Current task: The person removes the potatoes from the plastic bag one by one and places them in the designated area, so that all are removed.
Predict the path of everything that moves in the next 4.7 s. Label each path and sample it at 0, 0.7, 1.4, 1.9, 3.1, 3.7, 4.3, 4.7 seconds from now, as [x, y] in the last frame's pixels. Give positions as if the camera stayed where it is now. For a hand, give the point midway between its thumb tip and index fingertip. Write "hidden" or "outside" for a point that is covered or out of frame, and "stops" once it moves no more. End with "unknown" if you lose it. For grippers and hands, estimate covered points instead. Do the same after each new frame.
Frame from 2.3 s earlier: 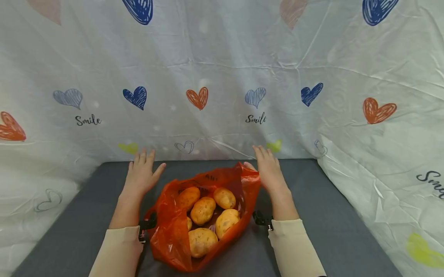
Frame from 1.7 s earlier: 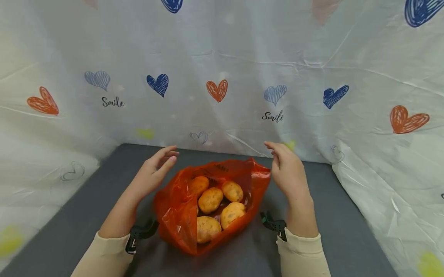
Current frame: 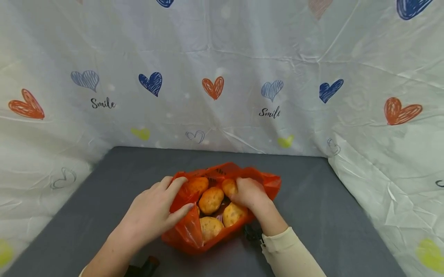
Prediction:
yellow potato: [230, 188] [223, 188] [229, 185] [234, 179] [264, 158] [284, 154] [281, 162] [281, 170]
left hand: [188, 194] [186, 193] [182, 192] [184, 194] [184, 191] [182, 189] stops
right hand: [229, 189] [227, 189] [231, 186] [237, 182] [264, 160] [283, 155] [282, 162] [281, 170]

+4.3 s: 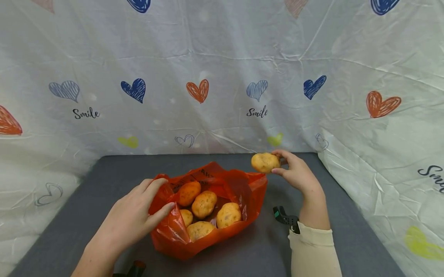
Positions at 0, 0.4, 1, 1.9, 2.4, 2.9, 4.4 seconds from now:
yellow potato: [266, 162] [267, 170] [267, 179] [273, 182] stops
right hand: [270, 161] [271, 169] [271, 179] [269, 168] [259, 156] [224, 179] [228, 215]

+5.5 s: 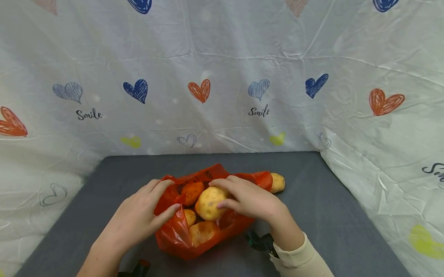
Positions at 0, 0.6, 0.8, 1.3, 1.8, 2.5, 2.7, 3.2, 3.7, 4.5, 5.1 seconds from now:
yellow potato: [212, 203] [232, 170] [241, 164] [269, 155] [290, 159] [298, 168] [298, 174] [296, 179] [296, 177] [297, 176] [299, 175]
right hand: [211, 196] [235, 169] [245, 163] [274, 153] [293, 157] [301, 166] [302, 172] [302, 179] [302, 178] [276, 161] [223, 184]

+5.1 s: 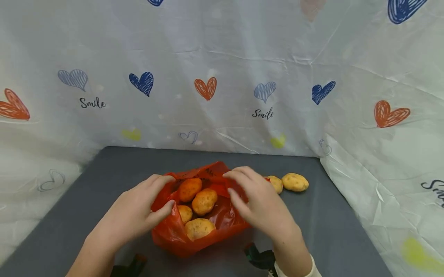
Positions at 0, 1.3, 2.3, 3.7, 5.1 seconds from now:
yellow potato: [199, 229] [207, 217] [263, 180] [277, 202] [277, 201]
right hand: [225, 185] [208, 215] [267, 182] [280, 204] [280, 203]

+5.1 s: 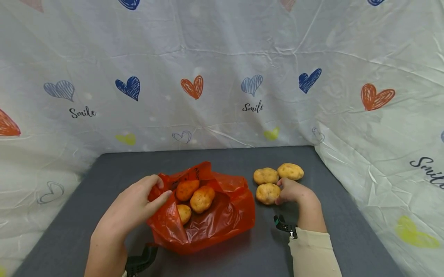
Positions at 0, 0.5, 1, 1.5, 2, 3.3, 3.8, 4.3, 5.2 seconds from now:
yellow potato: [203, 199] [203, 199] [203, 199] [202, 199] [204, 203] [202, 201] [240, 175] [281, 159] [296, 185]
right hand: [275, 195] [272, 181] [234, 176] [205, 196] [207, 201] [207, 196] [244, 174] [284, 159] [301, 184]

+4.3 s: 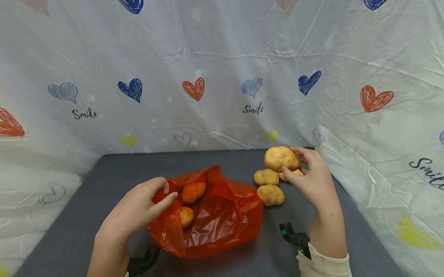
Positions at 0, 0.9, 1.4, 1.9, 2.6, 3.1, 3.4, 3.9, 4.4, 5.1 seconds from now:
yellow potato: [281, 159] [296, 185] [293, 188] [292, 189] [296, 189] stops
right hand: [284, 160] [301, 185] [298, 186] [296, 185] [270, 169] [209, 206] [189, 219] [184, 228] stops

